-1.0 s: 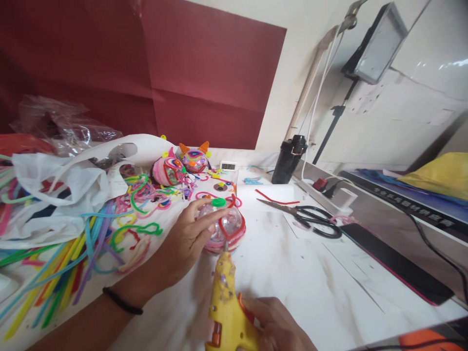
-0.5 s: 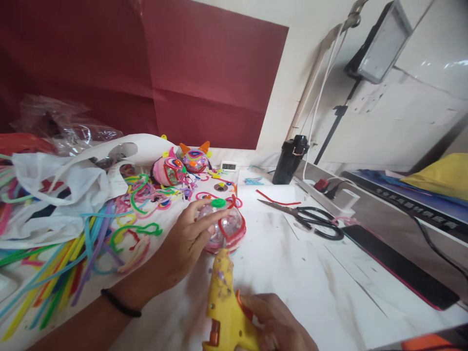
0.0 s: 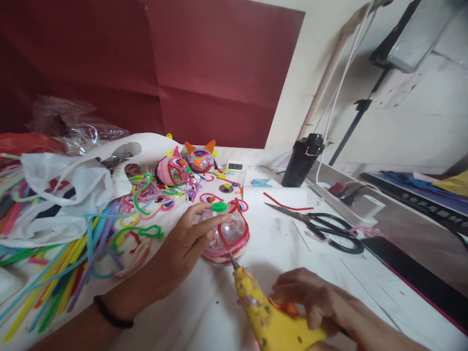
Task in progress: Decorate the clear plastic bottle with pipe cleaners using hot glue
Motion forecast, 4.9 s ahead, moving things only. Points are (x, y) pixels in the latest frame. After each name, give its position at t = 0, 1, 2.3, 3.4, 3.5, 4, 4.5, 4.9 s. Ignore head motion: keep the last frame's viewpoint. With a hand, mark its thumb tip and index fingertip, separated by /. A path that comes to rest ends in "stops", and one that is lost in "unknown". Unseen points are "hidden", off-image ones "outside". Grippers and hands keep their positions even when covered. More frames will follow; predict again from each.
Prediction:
yellow hot glue gun: (269, 318) (267, 303) stops
left hand: (210, 232)/(228, 218) (211, 230)/(228, 214) (220, 232)/(232, 215) stops
right hand: (309, 335)/(302, 313) (273, 248)/(263, 247) (230, 235)/(230, 244) (243, 248)/(240, 255) (242, 248)/(240, 257) (245, 254)/(236, 257) (242, 253)/(243, 263) (244, 256)/(233, 258)

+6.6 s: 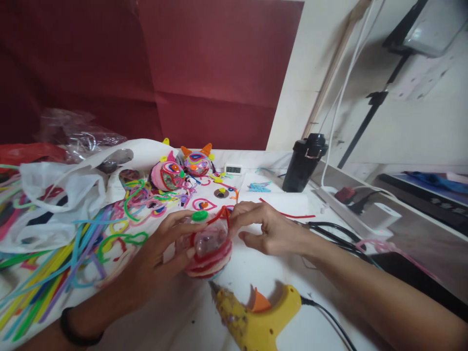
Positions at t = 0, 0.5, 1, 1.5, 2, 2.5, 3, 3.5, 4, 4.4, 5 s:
right hand: (245, 236)/(228, 244) (245, 234)/(232, 241) (239, 220)/(246, 223) (246, 219)/(253, 216) (243, 225)/(245, 224) (240, 209)/(254, 223) (224, 257)/(212, 261) (207, 279)/(197, 270) (205, 279)/(197, 268) (207, 278)/(201, 272) (204, 278)/(199, 272)

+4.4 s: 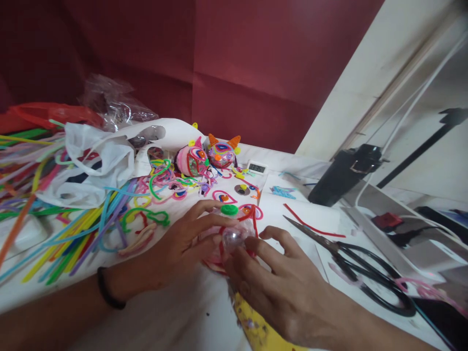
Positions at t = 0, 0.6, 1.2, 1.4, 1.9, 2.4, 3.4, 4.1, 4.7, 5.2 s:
left hand: (222, 238)/(241, 224) (222, 235)/(239, 226) (223, 239)/(239, 226) (223, 240)/(239, 226) (226, 249)/(238, 227) (228, 271)/(237, 228) (224, 287)/(236, 232) (218, 279)/(224, 211) (221, 277)/(224, 205) (219, 268)/(227, 210)
right hand: (239, 275)/(228, 266) (236, 275)/(227, 265) (237, 276)/(224, 263) (238, 280)/(225, 269) (241, 283)/(227, 274) (246, 259)/(245, 220) (236, 272)/(245, 217) (231, 270)/(244, 216) (234, 279)/(244, 215) (254, 260)/(253, 211)

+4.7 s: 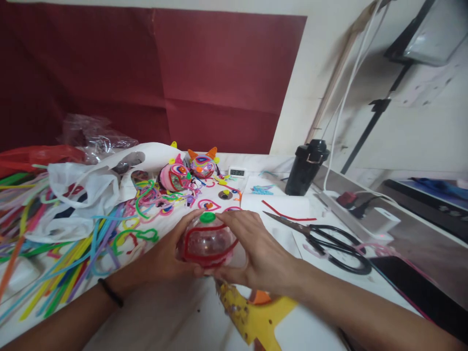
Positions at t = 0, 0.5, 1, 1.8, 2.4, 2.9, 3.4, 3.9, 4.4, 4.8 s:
clear round plastic bottle with green cap and red pipe cleaner trim: (208, 244) (209, 243) (205, 246) (205, 248) (201, 250) stops
left hand: (203, 275)/(203, 213) (198, 266)/(206, 217) (195, 228)/(203, 221) (213, 253)/(220, 223) (181, 274)/(205, 235) (187, 276)/(196, 241) (186, 283)/(186, 243) (188, 286)/(184, 245) (188, 283)/(184, 246) (186, 277)/(183, 244)
right hand: (215, 274)/(215, 219) (230, 255)/(224, 214) (231, 241)/(219, 217) (226, 241)/(218, 219) (226, 246)/(211, 223) (225, 247)/(209, 224) (225, 247)/(209, 225) (225, 246)/(209, 222) (224, 245)/(206, 222) (223, 244)/(202, 223)

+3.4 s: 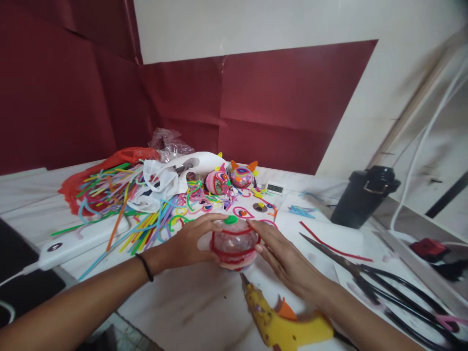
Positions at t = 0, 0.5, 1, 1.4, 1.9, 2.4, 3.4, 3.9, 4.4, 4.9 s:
left hand: (222, 264)/(226, 232) (223, 266)/(224, 234) (223, 264)/(224, 234) (222, 260)/(223, 232) (218, 255)/(220, 230) (223, 252)/(224, 228) (243, 247)/(250, 232) (243, 246)/(264, 235) (232, 245)/(253, 237) (228, 248)/(253, 237)
right hand: (257, 247)/(246, 223) (258, 246)/(247, 221) (257, 245)/(244, 220) (256, 243)/(241, 220) (255, 241)/(239, 217) (252, 240)/(237, 219) (242, 240)/(234, 216) (243, 239)/(233, 218) (243, 245)/(239, 215) (290, 338)/(269, 307)

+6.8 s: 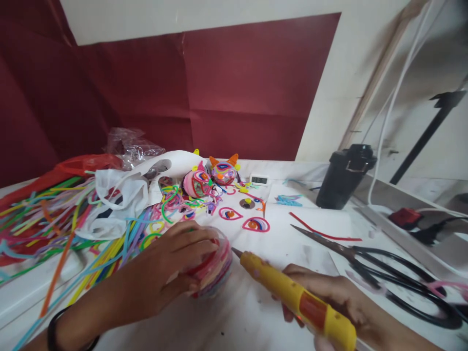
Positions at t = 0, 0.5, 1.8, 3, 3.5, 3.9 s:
yellow hot glue gun: (296, 298) (280, 275) (272, 266) (275, 259) (274, 260) (273, 263)
left hand: (200, 280)/(222, 248) (200, 280)/(220, 249) (192, 274)/(217, 255) stops
right hand: (296, 326)/(286, 327) (309, 320)/(260, 293) (290, 294)/(255, 296) (290, 281)/(263, 287) (289, 280)/(262, 287) (288, 287)/(262, 288)

